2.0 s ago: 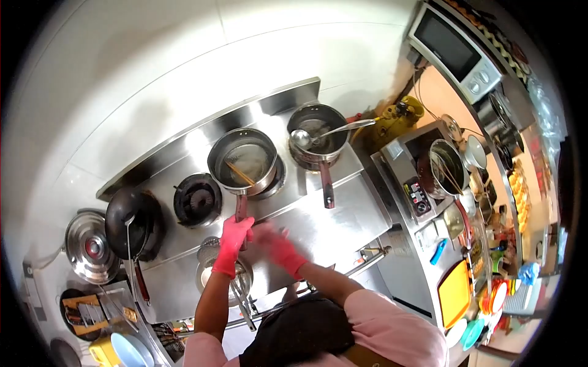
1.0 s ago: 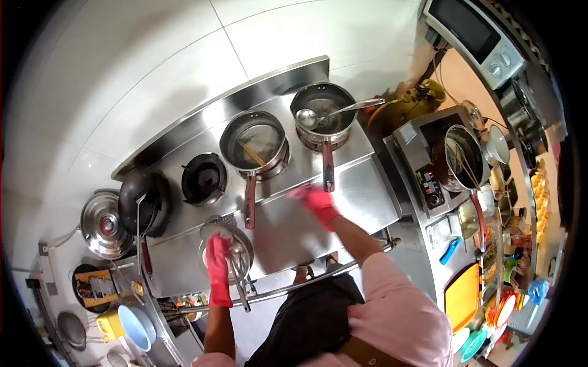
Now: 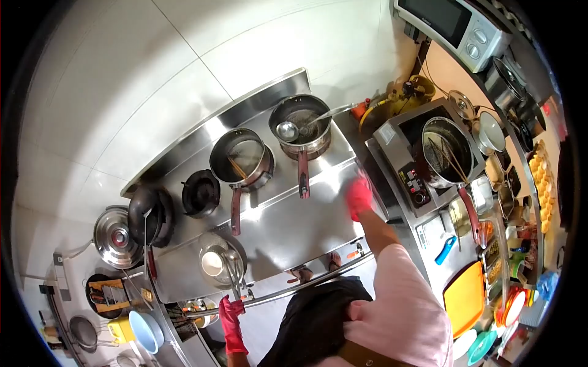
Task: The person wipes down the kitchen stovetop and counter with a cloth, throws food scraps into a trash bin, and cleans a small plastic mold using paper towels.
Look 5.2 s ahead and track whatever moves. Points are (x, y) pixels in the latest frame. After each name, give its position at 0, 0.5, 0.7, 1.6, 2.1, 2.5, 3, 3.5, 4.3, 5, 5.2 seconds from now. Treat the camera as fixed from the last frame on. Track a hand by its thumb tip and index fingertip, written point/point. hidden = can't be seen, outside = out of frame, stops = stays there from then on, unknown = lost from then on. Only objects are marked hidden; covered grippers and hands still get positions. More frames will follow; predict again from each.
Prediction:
pink cleaning cloth: (356, 186) (349, 169) (364, 189) (226, 269) (205, 269) (177, 262) (186, 323) (183, 274) (183, 266) stops
small clear plastic mold: (146, 295) (146, 295) (146, 295) (146, 295) (146, 295) (146, 295) (146, 295) (146, 295) (144, 296) (151, 323) (161, 348)
yellow-brown food scraps: hidden hidden hidden (147, 295) (147, 295) (147, 295) (147, 295) (147, 295) (144, 296) (152, 323) (161, 347)
left hand: (224, 301)/(228, 296) (221, 302)/(224, 296) (228, 311)/(231, 307) outside outside outside (200, 366)/(203, 365) (185, 363)/(187, 361) outside (188, 365)/(190, 363) outside
right hand: (354, 192)/(357, 181) (346, 183)/(352, 174) (361, 207)/(362, 195) (212, 296)/(210, 286) (186, 288)/(192, 282) (164, 283)/(164, 277) (166, 322)/(166, 319) (161, 288)/(158, 283) (147, 301)/(134, 288) (154, 327)/(139, 319) (162, 350)/(148, 345)

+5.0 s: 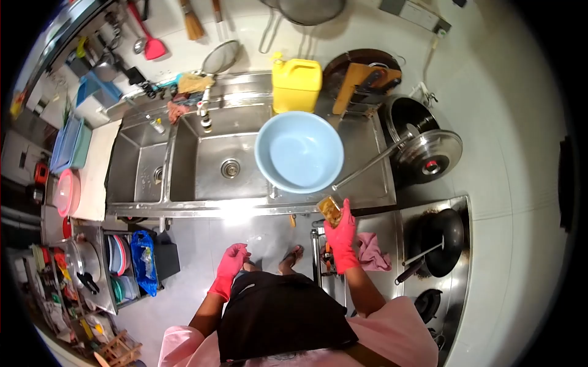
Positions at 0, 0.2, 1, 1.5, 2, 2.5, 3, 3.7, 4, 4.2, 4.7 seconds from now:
small clear plastic mold: (330, 210) (284, 220) (121, 266) (128, 264) (136, 265) (139, 265) (140, 266) stops
yellow-brown food scraps: (331, 212) (286, 221) (122, 265) (129, 263) hidden hidden hidden (138, 271) stops
left hand: (244, 249)/(246, 247) (222, 255)/(225, 251) (149, 313)/(151, 308) (138, 302)/(141, 300) (134, 273)/(141, 270) (134, 266)/(138, 263) (139, 266)/(142, 266) (130, 269)/(134, 267) stops
right hand: (327, 222)/(347, 200) (284, 233)/(296, 205) (123, 275)/(108, 256) (126, 267)/(119, 253) (130, 266)/(134, 261) (134, 264)/(139, 262) (130, 264)/(140, 258) (131, 263)/(133, 263) (130, 266)/(133, 265) (130, 266)/(133, 266) (131, 262)/(133, 261)

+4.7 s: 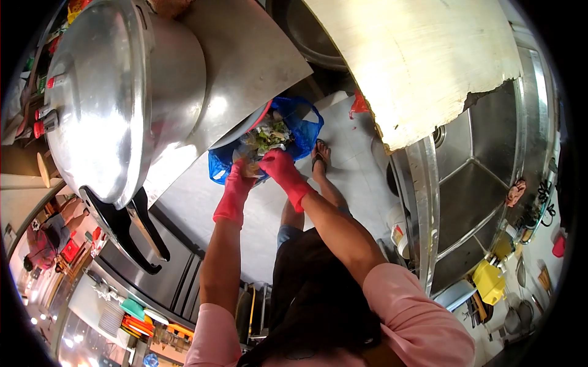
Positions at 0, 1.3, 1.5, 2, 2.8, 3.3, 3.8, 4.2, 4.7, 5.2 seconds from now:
small clear plastic mold: (250, 168) (241, 175) (247, 182) (251, 184) (246, 178) (242, 162) (230, 158) (246, 156) (244, 169) (256, 208)
yellow-brown food scraps: (252, 168) (241, 171) hidden hidden hidden (245, 162) (255, 153) (272, 134) stops
left hand: (239, 159)/(247, 155) (235, 171)/(246, 165) (247, 172)/(253, 169) (245, 172)/(254, 175) (244, 170)/(249, 167) (238, 165)/(243, 161) (231, 160)/(231, 158) (253, 157)/(233, 151) (232, 174)/(248, 165) (247, 233)/(268, 219)
right hand: (260, 162)/(264, 158) (248, 158)/(249, 156) (244, 162)/(246, 158) (245, 162)/(248, 160) (245, 162)/(249, 164) (250, 158)/(255, 158) (257, 151)/(261, 150) (268, 153)/(270, 147) (283, 165)/(275, 165) (367, 230)/(327, 227)

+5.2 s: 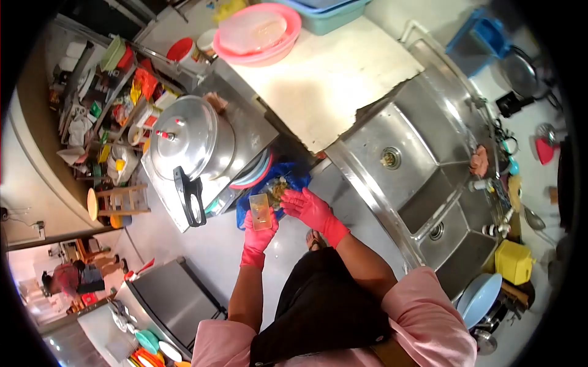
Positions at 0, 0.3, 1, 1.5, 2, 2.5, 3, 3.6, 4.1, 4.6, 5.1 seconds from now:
pink cleaning cloth: hidden hidden (418, 358) (418, 358) (418, 358) (418, 358) (418, 358) (418, 358) (419, 349) (474, 331) (484, 287)
small clear plastic mold: (261, 211) (305, 219) (449, 232) (429, 230) (426, 225) stops
left hand: (252, 211)/(264, 205) (295, 220)/(318, 219) (464, 236)/(463, 241) (440, 230)/(441, 230) (438, 230)/(435, 229) (495, 226)/(489, 236) (471, 238)/(468, 239) (478, 246)/(473, 246) (478, 252)/(472, 254) (493, 315)/(485, 316) (502, 286)/(502, 290)
right hand: (307, 188)/(288, 192) (387, 223)/(368, 219) (478, 278)/(473, 270) (473, 278)/(466, 274) (484, 280)/(478, 272) (483, 281)/(477, 274) (495, 336)/(496, 326) (457, 351)/(454, 350) (426, 354)/(424, 353) (476, 345)/(476, 340) (492, 303)/(480, 305)

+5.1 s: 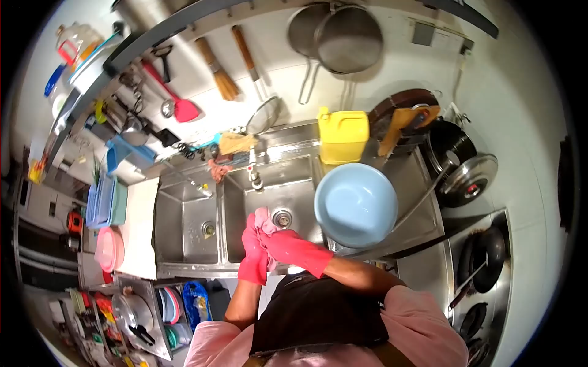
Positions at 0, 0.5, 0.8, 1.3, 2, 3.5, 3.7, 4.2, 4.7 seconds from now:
pink cleaning cloth: (266, 229) (291, 235) (383, 233) (421, 271) stops
light blue plastic basin: (356, 206) (356, 206) (356, 206) (357, 205) (382, 220) (443, 304) stops
long-handled steel ladle: (425, 195) (425, 195) (425, 195) (425, 195) (453, 182) (448, 167) (450, 167) (454, 168) (460, 170)
left hand: (253, 215)/(265, 212) (280, 219)/(295, 209) (333, 225)/(341, 220) (316, 223)/(306, 216) (350, 226)/(345, 224) (374, 240)/(374, 232) (292, 241)/(292, 239) (274, 260)/(274, 262) (263, 254)/(266, 253)
right hand: (263, 235)/(269, 246) (282, 229)/(283, 212) (394, 215)/(392, 217) (410, 223)/(410, 231) (440, 197)/(439, 200) (429, 170)/(431, 171) (431, 165)/(432, 168) (446, 157)/(448, 161) (452, 190)/(456, 199)

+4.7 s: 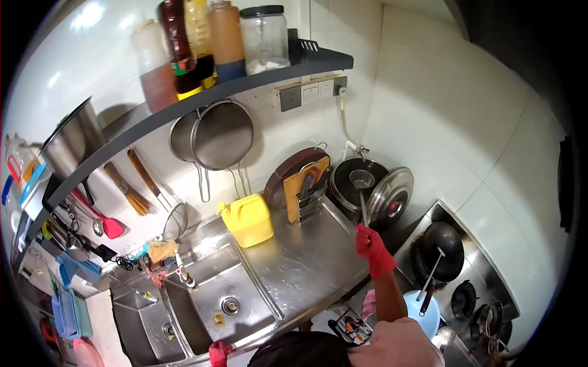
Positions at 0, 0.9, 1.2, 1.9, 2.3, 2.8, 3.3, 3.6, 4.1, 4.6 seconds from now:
long-handled steel ladle: (363, 204) (280, 333) (245, 346) (223, 342) (221, 339) (221, 337) (235, 329) (277, 327) (336, 279) (348, 163)
right hand: (360, 226)/(367, 232) outside outside outside outside outside (293, 358)/(295, 351) (326, 364)/(329, 358) (333, 343)/(333, 344) (332, 219)/(334, 223)

